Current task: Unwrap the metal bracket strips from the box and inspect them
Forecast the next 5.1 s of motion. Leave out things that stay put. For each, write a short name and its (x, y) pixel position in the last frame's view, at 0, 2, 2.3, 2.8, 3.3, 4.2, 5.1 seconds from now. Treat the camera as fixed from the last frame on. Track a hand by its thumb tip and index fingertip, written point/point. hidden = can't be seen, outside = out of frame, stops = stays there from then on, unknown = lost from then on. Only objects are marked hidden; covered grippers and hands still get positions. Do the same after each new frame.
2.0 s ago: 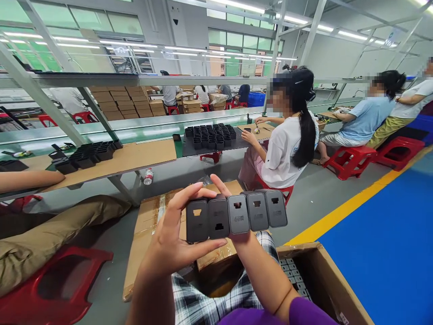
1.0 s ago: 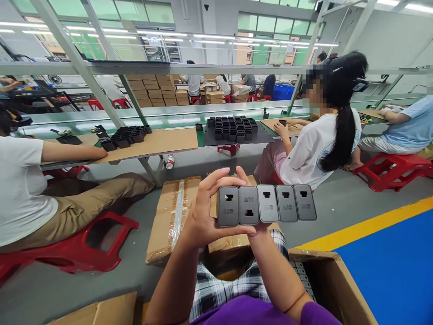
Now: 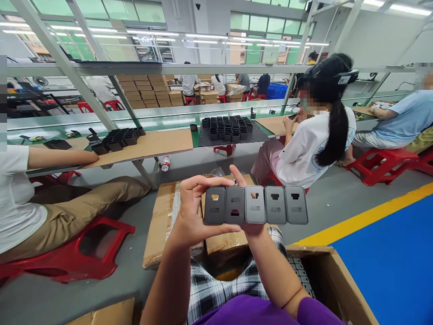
row of five dark grey casings: (255, 205) (249, 199) (247, 198) (239, 209) (256, 197) (235, 196) (201, 231)
left hand: (240, 233)/(212, 188) (233, 209)/(239, 174) (215, 254)/(214, 173) (218, 230)/(212, 182) (235, 242)/(212, 184) (230, 213)/(199, 176) (193, 216)/(211, 212)
right hand: (253, 186)/(232, 168) (248, 181)/(243, 161) (255, 205)/(268, 168) (243, 217)/(255, 186) (252, 193)/(230, 186) (253, 188)/(232, 181) (206, 260)/(177, 223)

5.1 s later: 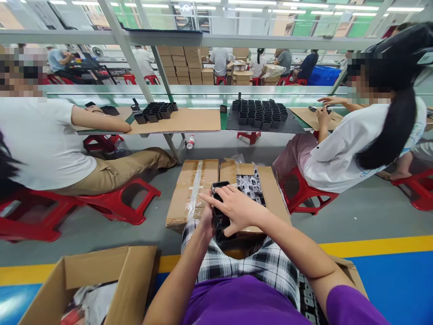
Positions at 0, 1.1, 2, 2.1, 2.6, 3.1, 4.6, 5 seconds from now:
row of five dark grey casings: (221, 208) (226, 206) (237, 204) (238, 202) (238, 199) stops
left hand: (214, 192)/(231, 193) (202, 186)/(225, 179) (210, 177)/(241, 172) (211, 177)/(240, 172) (212, 176)/(239, 171) (212, 177)/(237, 173) (208, 177)/(237, 175) (207, 178)/(235, 175)
right hand: (223, 234)/(201, 195) (232, 219)/(226, 209) (245, 224)/(238, 213) (245, 223)/(239, 212) (243, 219)/(241, 207) (241, 219)/(241, 187) (242, 222)/(246, 183) (245, 221)/(247, 184)

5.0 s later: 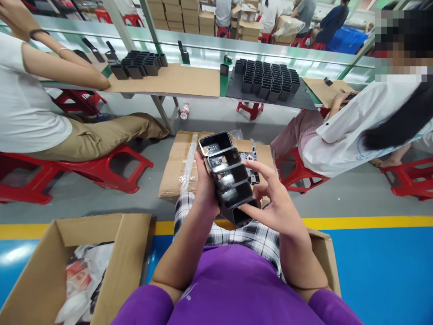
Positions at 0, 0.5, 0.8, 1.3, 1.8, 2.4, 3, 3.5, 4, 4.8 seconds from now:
row of five dark grey casings: (229, 177) (230, 177) (234, 168) (233, 155) (216, 151) (214, 152) (213, 151) (215, 149) (214, 152) (218, 168)
left hand: (197, 152)/(232, 150) (200, 151)/(234, 149) (202, 147)/(233, 148) (193, 144)/(220, 127) (174, 151)/(214, 127) (170, 152)/(204, 124) (169, 153)/(192, 125) (172, 153)/(203, 127) (168, 159)/(196, 128) (193, 158)/(221, 150)
right hand: (240, 203)/(247, 162) (240, 201)/(250, 156) (246, 193)/(255, 153) (258, 183)/(268, 150) (241, 200)/(268, 154) (238, 194)/(271, 152) (240, 192)/(267, 150) (241, 187)/(260, 151) (254, 183)/(253, 160) (246, 182)/(213, 160)

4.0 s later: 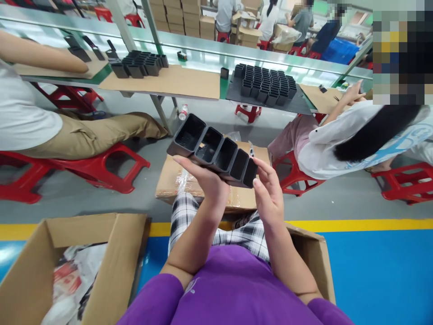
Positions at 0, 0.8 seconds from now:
row of five dark grey casings: (216, 152) (219, 168)
left hand: (173, 156)/(199, 128) (194, 157)/(221, 151)
right hand: (254, 182)/(253, 160) (245, 181)/(216, 159)

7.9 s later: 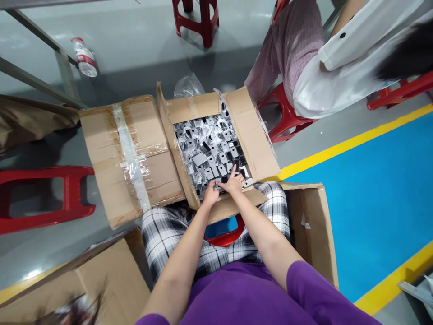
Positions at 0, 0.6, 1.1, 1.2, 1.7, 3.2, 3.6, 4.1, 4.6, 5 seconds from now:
left hand: (216, 190)/(216, 179) (222, 192)/(220, 178) (218, 192)/(217, 180) (219, 191)/(218, 180) (218, 193)/(218, 178) (219, 191)/(218, 181) (221, 187)/(221, 179) (227, 188)/(231, 184) (231, 174)/(232, 177) (232, 184)/(232, 174)
right hand: (218, 183)/(238, 165) (239, 181)/(241, 169) (237, 182)/(236, 171) (234, 181)/(238, 169) (218, 184)/(237, 166) (232, 183)/(226, 174) (237, 183)/(231, 173) (239, 186)/(231, 177) (240, 187)/(232, 175) (238, 178)/(236, 169)

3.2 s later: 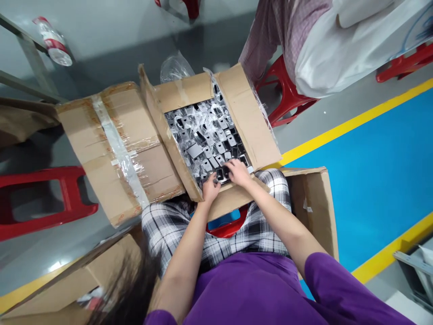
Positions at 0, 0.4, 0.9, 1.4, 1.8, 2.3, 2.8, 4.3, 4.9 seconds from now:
left hand: (218, 183)/(216, 173) (219, 178)/(219, 170) (226, 179)/(229, 175) (228, 165)/(230, 167) (230, 175)/(230, 164) (227, 174)/(230, 167) (226, 174)/(230, 170) (226, 184)/(221, 174) (224, 184)/(216, 172)
right hand: (230, 174)/(223, 165) (235, 173)/(228, 163) (238, 176)/(229, 167) (239, 177)/(229, 165) (237, 168)/(234, 159) (236, 173)/(232, 173) (240, 166)/(232, 160) (237, 169)/(238, 170) (221, 174)/(236, 155)

